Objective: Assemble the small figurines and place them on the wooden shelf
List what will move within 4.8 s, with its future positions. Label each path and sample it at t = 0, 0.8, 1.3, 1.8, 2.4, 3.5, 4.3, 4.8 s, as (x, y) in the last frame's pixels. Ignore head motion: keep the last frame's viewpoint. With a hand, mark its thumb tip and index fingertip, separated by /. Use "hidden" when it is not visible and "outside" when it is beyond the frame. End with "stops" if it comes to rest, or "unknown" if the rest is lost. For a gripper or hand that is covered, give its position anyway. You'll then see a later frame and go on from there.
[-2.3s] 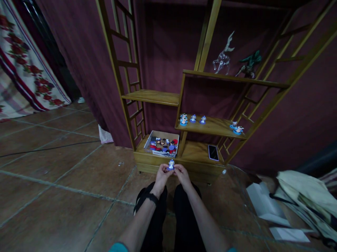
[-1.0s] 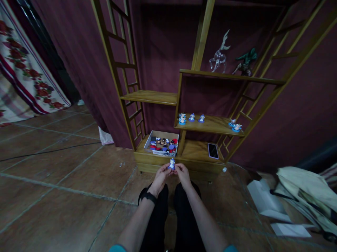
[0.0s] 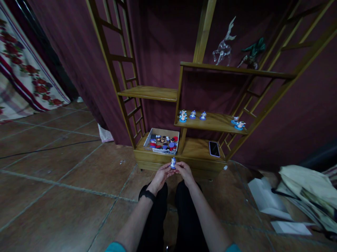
purple and white figurine on a round base: (173, 163) (174, 163) (173, 162) (173, 162) (174, 163) (176, 164) (183, 155) (183, 150)
left hand: (172, 167)/(174, 164) (173, 168)/(174, 163) (175, 169)/(171, 164) (175, 169)/(171, 163) (177, 171)/(173, 166) (174, 167)/(175, 164) (185, 162)/(182, 157) (185, 157)/(181, 151)
right hand: (175, 165)/(175, 166) (177, 164)/(176, 165) (177, 165)/(175, 165) (176, 165)/(175, 164) (173, 167)/(174, 165) (178, 165)/(176, 163) (189, 163)/(186, 161) (193, 153)/(190, 150)

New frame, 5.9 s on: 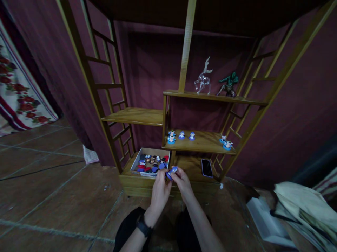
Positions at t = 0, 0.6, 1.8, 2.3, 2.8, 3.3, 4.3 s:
purple and white figurine on a round base: (172, 172) (178, 158) (182, 140) stops
left hand: (171, 181)/(170, 172) (175, 170)/(170, 162) (147, 191)/(146, 188) (145, 189)/(144, 188) (143, 188)/(142, 189) (132, 160)/(130, 159) (123, 159)/(120, 157)
right hand: (172, 174)/(172, 168) (179, 159)/(179, 155) (181, 144)/(181, 138) (180, 143)/(182, 140) (180, 143)/(182, 139) (174, 161)/(173, 158) (144, 168)/(141, 166)

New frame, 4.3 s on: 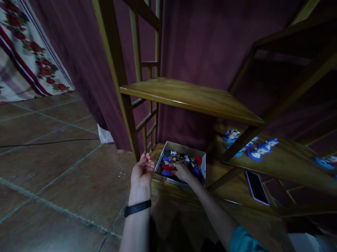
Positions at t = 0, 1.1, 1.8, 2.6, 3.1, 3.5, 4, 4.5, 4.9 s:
round purple base: hidden hidden (171, 164) (156, 161) (152, 161) (155, 159) (179, 166) (188, 169) (191, 170)
small purple and white figure: hidden hidden hidden hidden hidden (171, 158) (193, 179) (199, 173) (199, 172)
left hand: (148, 159)/(144, 155) (147, 160)/(143, 155) (152, 160)/(149, 155) (154, 161)/(155, 159) (149, 161)/(150, 158) (152, 160)/(156, 156) (176, 165)/(179, 163) (186, 168)/(189, 167) (188, 168)/(190, 168)
right hand: (173, 172)/(168, 168) (167, 176)/(162, 173) (172, 170)/(170, 168) (177, 155)/(173, 154) (166, 162)/(166, 159) (170, 160)/(171, 157) (197, 178)/(196, 175) (201, 175)/(201, 169) (200, 175)/(200, 169)

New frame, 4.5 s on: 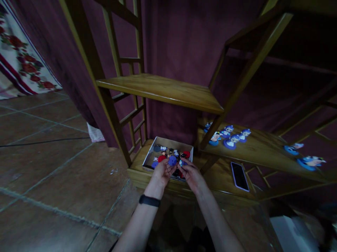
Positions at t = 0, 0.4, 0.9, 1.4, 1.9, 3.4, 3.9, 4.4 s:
round purple base: (172, 161) (175, 162) (176, 161) (176, 162) (175, 163) (174, 167) stops
small purple and white figure: (181, 163) (181, 163) (182, 162) (182, 162) (180, 162) (174, 161) stops
right hand: (183, 165)/(184, 160) (181, 165)/(182, 160) (180, 164)/(181, 159) (181, 163)/(181, 159) (179, 165)/(179, 160) (177, 166)/(175, 161) (178, 166)/(177, 167) (182, 163)/(178, 163)

